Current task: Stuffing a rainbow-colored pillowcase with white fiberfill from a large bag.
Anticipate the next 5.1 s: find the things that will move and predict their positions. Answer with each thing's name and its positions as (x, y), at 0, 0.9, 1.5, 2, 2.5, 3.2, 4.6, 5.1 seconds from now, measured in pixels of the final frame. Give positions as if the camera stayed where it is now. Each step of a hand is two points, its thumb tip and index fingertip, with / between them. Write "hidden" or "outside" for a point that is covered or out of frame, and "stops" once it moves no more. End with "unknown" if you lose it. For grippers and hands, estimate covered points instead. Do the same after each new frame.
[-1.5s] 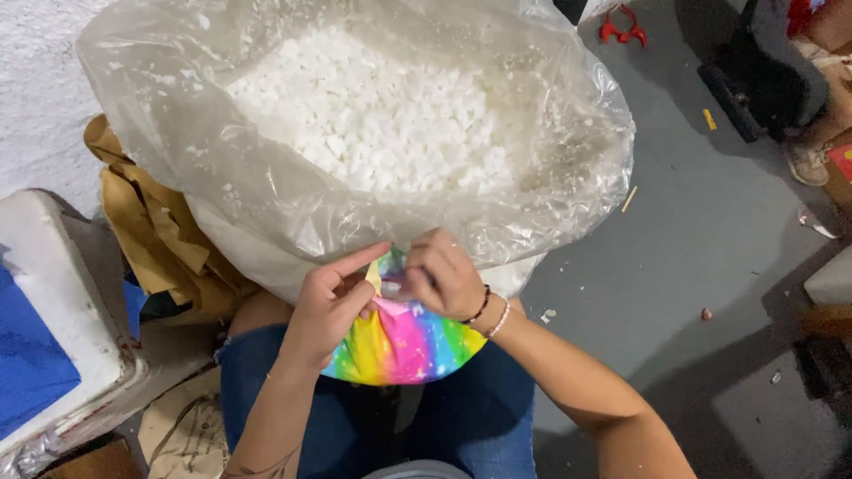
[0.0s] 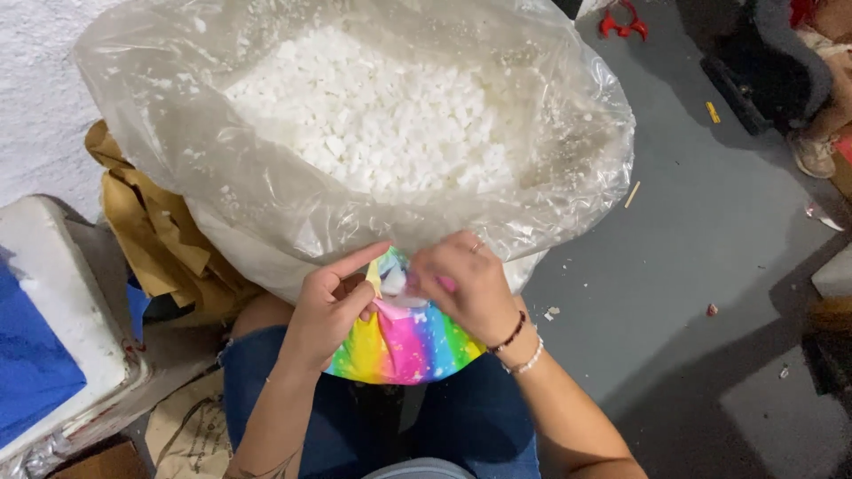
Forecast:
rainbow pillowcase: (403, 334) (403, 331) (404, 334) (411, 337) (406, 339) (424, 357) (414, 352) (405, 355)
handful of white fiberfill: hidden hidden (437, 130) (428, 232) (381, 275) hidden hidden hidden
left hand: (374, 294)/(387, 248) (374, 301)/(387, 252) (372, 296)/(384, 249) (373, 294)/(385, 250) (371, 290)/(376, 245) (398, 307)/(406, 292) (401, 308)/(387, 304) (378, 324)/(382, 314)
right hand: (417, 269)/(417, 269) (442, 197)/(443, 172) (426, 146)/(426, 126) (437, 238)/(426, 221) (394, 288)/(376, 281) (425, 314)/(414, 308) (407, 304)/(394, 306) (410, 312)/(371, 293)

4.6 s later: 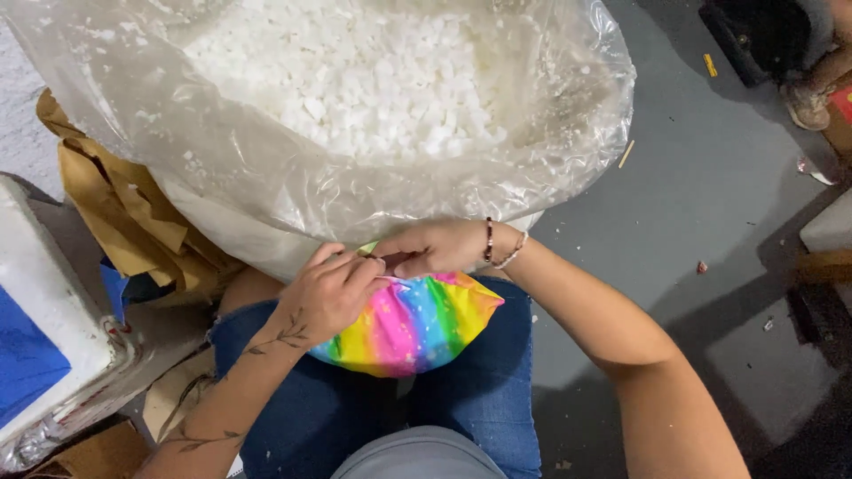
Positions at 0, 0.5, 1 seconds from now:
rainbow pillowcase: (406, 323) (396, 328) (390, 393)
left hand: (393, 278)/(378, 274) (368, 296)/(371, 285) (417, 331)/(410, 322)
right hand: (399, 274)/(385, 275) (401, 282)/(360, 262) (407, 398)/(401, 360)

